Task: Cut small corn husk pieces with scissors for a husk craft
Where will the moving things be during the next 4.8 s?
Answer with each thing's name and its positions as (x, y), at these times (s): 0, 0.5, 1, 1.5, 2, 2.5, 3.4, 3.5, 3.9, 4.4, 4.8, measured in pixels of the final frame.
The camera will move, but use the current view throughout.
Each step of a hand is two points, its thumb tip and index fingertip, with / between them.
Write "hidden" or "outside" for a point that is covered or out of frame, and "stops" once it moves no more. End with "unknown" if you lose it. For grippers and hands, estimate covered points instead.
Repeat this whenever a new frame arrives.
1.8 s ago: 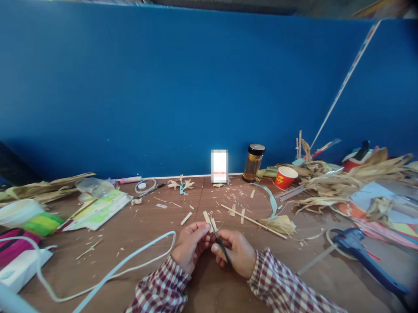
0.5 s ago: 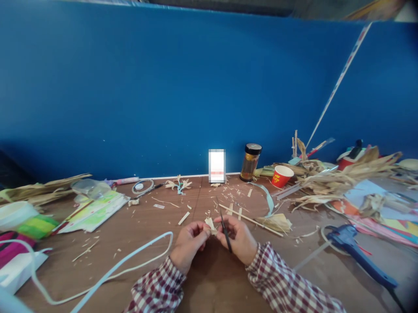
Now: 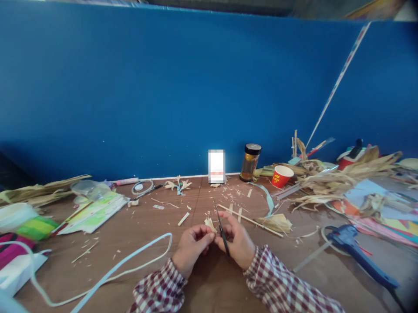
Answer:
black-handled scissors: (222, 230) (222, 231) (224, 230) (215, 243) stops
small corn husk strip: (214, 232) (214, 232) (214, 231) (197, 213) (198, 214) (198, 214) (198, 214) (198, 214) (197, 217) (200, 219) (200, 220)
left hand: (215, 233)/(213, 236) (214, 230)/(211, 236) (215, 231)/(213, 236) (201, 219)/(201, 223) (203, 220)/(201, 226) (202, 220)/(201, 227) (202, 220)/(202, 225) (202, 220)/(202, 225) (199, 218)/(197, 219) (202, 220)/(201, 225) (203, 221)/(202, 225)
right hand: (214, 240)/(216, 215) (213, 239)/(216, 214) (213, 238)/(217, 214) (210, 250)/(206, 244) (210, 251)/(206, 246) stops

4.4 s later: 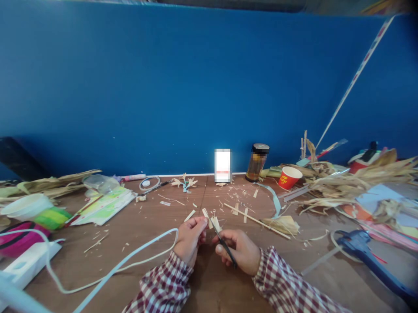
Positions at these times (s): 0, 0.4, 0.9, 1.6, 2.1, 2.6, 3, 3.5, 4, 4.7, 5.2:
black-handled scissors: (221, 241) (221, 240) (221, 240) (221, 240) (225, 235) (230, 229) (237, 221) (236, 221) (238, 221) (238, 218) (229, 231)
small corn husk strip: (207, 217) (208, 218) (207, 217) (207, 217) (206, 216) (196, 213) stops
small corn husk strip: hidden hidden hidden hidden hidden hidden (215, 222) (216, 223) (224, 227) (227, 232) (208, 214)
left hand: (209, 217)/(208, 222) (210, 218)/(208, 223) (210, 218)/(208, 224) (210, 218)/(208, 224) (210, 218)/(207, 222) (195, 219)/(197, 219) (212, 224)/(210, 225) (214, 228)/(213, 230) (229, 231)/(227, 230) (228, 230)/(224, 234) (212, 216)/(209, 220)
right hand: (214, 251)/(212, 244) (215, 248)/(214, 245) (215, 247)/(214, 244) (214, 247)/(213, 244) (218, 239)/(216, 236) (223, 229)/(221, 226) (228, 220)/(228, 216) (229, 218)/(227, 216) (230, 220)/(230, 210) (228, 222)/(229, 211) (223, 230)/(220, 227)

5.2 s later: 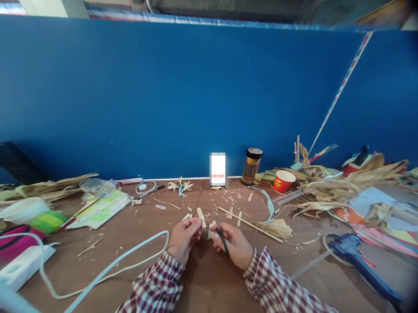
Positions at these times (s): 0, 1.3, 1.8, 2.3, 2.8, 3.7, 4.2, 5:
black-handled scissors: (221, 235) (214, 241) stops
right hand: (214, 233)/(212, 231) (208, 245)/(206, 244) stops

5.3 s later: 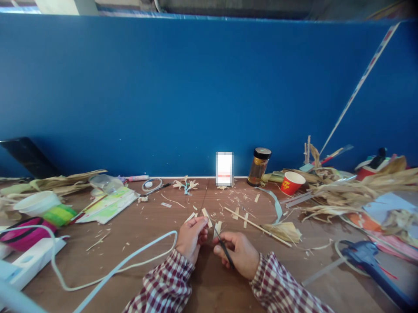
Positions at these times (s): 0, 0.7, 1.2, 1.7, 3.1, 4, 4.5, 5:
black-handled scissors: (221, 243) (223, 239) (241, 221) (245, 219) (233, 228) (222, 243) stops
small corn husk strip: (206, 217) (208, 218) (221, 228) (222, 229) (220, 224) (207, 213) stops
left hand: (209, 217)/(208, 221) (211, 218)/(209, 221) (222, 232)/(218, 233) (222, 233)/(219, 234) (224, 231)/(221, 237) (210, 218)/(208, 222) stops
right hand: (214, 249)/(213, 246) (216, 243)/(215, 239) (229, 225)/(232, 211) (233, 221)/(236, 210) (222, 235)/(224, 222) (217, 247)/(214, 245) stops

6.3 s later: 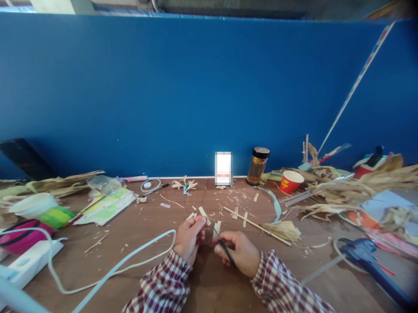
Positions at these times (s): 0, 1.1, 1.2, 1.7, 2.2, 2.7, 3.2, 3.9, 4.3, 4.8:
black-handled scissors: (221, 243) (222, 244) (222, 244) (221, 242) (221, 242) (229, 231) (233, 227) (233, 227) (237, 225) (238, 223)
left hand: (208, 217)/(207, 222) (206, 216)/(205, 221) (208, 217)/(206, 221) (210, 219)/(208, 223) (210, 218)/(208, 223) (199, 217)/(198, 216) (217, 235)/(215, 229) (213, 230)/(215, 229) (219, 235)/(225, 235) (216, 225)/(217, 219)
right hand: (215, 249)/(213, 245) (216, 250)/(213, 246) (215, 249)/(213, 246) (216, 247)/(213, 244) (215, 247)/(213, 245) (222, 233)/(220, 228) (225, 224)/(224, 222) (225, 227)/(225, 219) (228, 225)/(229, 216) (227, 229)/(229, 216)

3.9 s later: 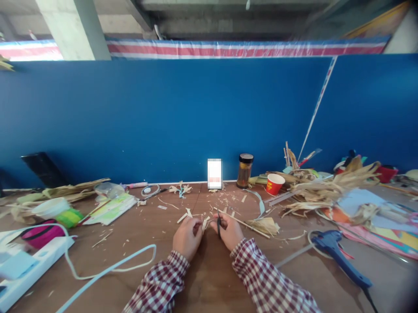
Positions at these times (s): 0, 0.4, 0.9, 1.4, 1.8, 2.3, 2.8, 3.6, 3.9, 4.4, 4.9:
black-handled scissors: (219, 223) (222, 220) (222, 218) (217, 224) (219, 222) (221, 218) (223, 219) (223, 218) (216, 222) (207, 235) (207, 234)
small corn husk strip: (205, 223) (207, 227) (208, 222) (206, 226) (208, 226) (206, 228) (212, 232) (212, 230) (202, 218) (195, 211) (196, 211)
left hand: (202, 225)/(204, 225) (206, 229)/(211, 229) (203, 220)/(205, 217) (204, 220)/(205, 225) (206, 223)/(211, 221) (207, 224)/(206, 229) (213, 233)/(210, 237) (213, 231)/(210, 234) (204, 221)/(202, 224) (197, 215)/(196, 216) (197, 215)/(197, 216)
right hand: (211, 222)/(213, 216) (213, 220)/(216, 214) (213, 223)/(216, 213) (209, 230)/(209, 218) (210, 227)/(210, 219) (211, 222)/(213, 214) (212, 222)/(214, 213) (213, 221)/(215, 212) (209, 223)/(209, 221) (200, 238)/(199, 239) (201, 238)/(200, 239)

